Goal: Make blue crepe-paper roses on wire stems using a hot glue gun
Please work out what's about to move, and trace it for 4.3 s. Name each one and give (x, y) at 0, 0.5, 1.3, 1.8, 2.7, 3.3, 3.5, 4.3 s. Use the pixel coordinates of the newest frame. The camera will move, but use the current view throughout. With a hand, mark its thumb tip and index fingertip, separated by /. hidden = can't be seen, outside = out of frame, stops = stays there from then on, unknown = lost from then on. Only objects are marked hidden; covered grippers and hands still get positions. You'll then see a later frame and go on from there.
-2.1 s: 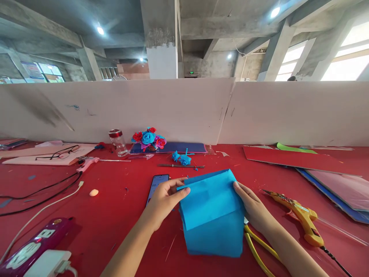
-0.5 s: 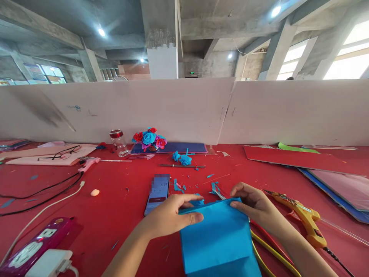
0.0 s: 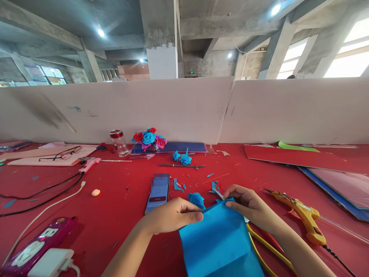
blue crepe-paper sheet: (218, 242) (215, 240) (222, 230) (219, 231) (213, 234) (207, 205) (210, 204) (212, 185)
left hand: (206, 219)/(208, 227) (207, 206)/(208, 217) (201, 205)/(205, 197) (202, 205)/(209, 194) (207, 224)/(211, 200) (200, 196)/(195, 182) (200, 198)/(193, 184) (194, 187)/(190, 170)
right hand: (225, 200)/(225, 201) (221, 200)/(216, 196) (232, 203)/(223, 204) (227, 205)/(228, 218) (224, 216)/(221, 219) (228, 194)/(218, 186) (223, 192)/(218, 188) (254, 200)/(216, 177)

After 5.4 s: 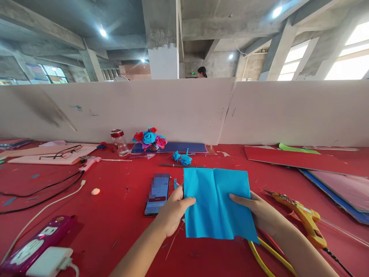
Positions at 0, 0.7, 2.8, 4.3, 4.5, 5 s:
blue crepe-paper sheet: (219, 205) (226, 188) (220, 215) (221, 197) (233, 235) (229, 259)
scissors with yellow and red handles: (259, 245) (259, 245) (259, 245) (259, 245) (259, 245) (252, 225)
left hand: (199, 195)/(200, 181) (191, 183)/(195, 179) (192, 182)/(195, 195) (196, 187)/(188, 170) (209, 213)/(210, 203) (203, 262)/(217, 243)
right hand: (230, 192)/(223, 185) (293, 199)/(228, 189) (225, 192)/(226, 195) (239, 183)/(234, 179) (264, 212)/(253, 209) (242, 214)/(235, 210)

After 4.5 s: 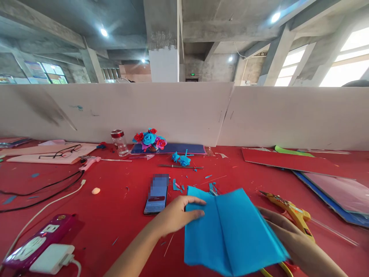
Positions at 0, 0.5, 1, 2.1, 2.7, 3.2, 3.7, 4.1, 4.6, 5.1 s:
blue crepe-paper sheet: (228, 232) (223, 255) (229, 262) (217, 248) (218, 256) (219, 259) (219, 259) (218, 259) (222, 259) (221, 263)
scissors with yellow and red handles: (271, 269) (244, 223) stops
left hand: (206, 212)/(207, 203) (199, 258)/(213, 240) outside/(217, 247) outside/(207, 257) outside/(207, 261) outside outside/(213, 275) outside unknown
right hand: (257, 210)/(247, 208) (236, 213)/(231, 209) (209, 227)/(202, 216) (219, 250)/(210, 247) (220, 262)/(206, 261) (220, 274)/(206, 265) (220, 264)/(209, 262) (217, 266)/(206, 263) outside/(203, 264) outside/(217, 265)

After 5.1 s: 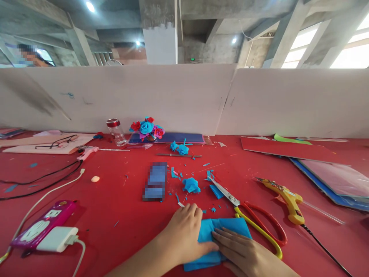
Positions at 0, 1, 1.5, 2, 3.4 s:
blue crepe-paper sheet: (216, 241) (219, 240) (225, 247) (232, 236) (197, 192)
left hand: (216, 252)/(203, 221) (201, 241)/(214, 236) (215, 254)/(213, 238) (222, 245)/(234, 236) (200, 196)/(202, 182)
right hand: (224, 259)/(212, 243) (233, 259)/(218, 249) (243, 251)/(235, 232) (233, 211)/(242, 220) (209, 185)/(211, 180)

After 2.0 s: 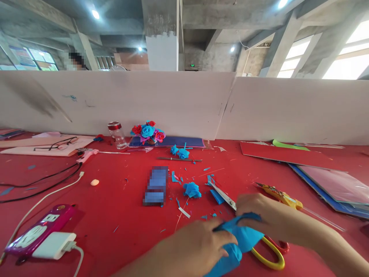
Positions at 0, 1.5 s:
blue crepe-paper sheet: (235, 242) (199, 197)
left hand: (225, 252)/(237, 243) (202, 201)/(203, 187)
right hand: (236, 217)/(245, 226) (211, 189)/(212, 185)

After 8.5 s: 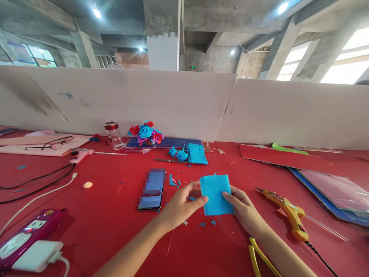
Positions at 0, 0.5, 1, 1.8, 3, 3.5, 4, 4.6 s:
blue crepe-paper sheet: (216, 195) (198, 189) (205, 186) (210, 200) (203, 198) (189, 235) (198, 241) (197, 245)
left hand: (207, 195)/(206, 186) (190, 186)/(193, 202) (195, 192)/(190, 195) (191, 194)/(195, 197) (188, 191)/(183, 203) (146, 223)/(144, 231) (143, 229)/(132, 250) (146, 226)/(146, 225)
right hand: (223, 190)/(215, 188) (197, 209)/(204, 176) (211, 192)/(200, 196) (216, 185)/(214, 186) (214, 197)/(214, 190) unknown

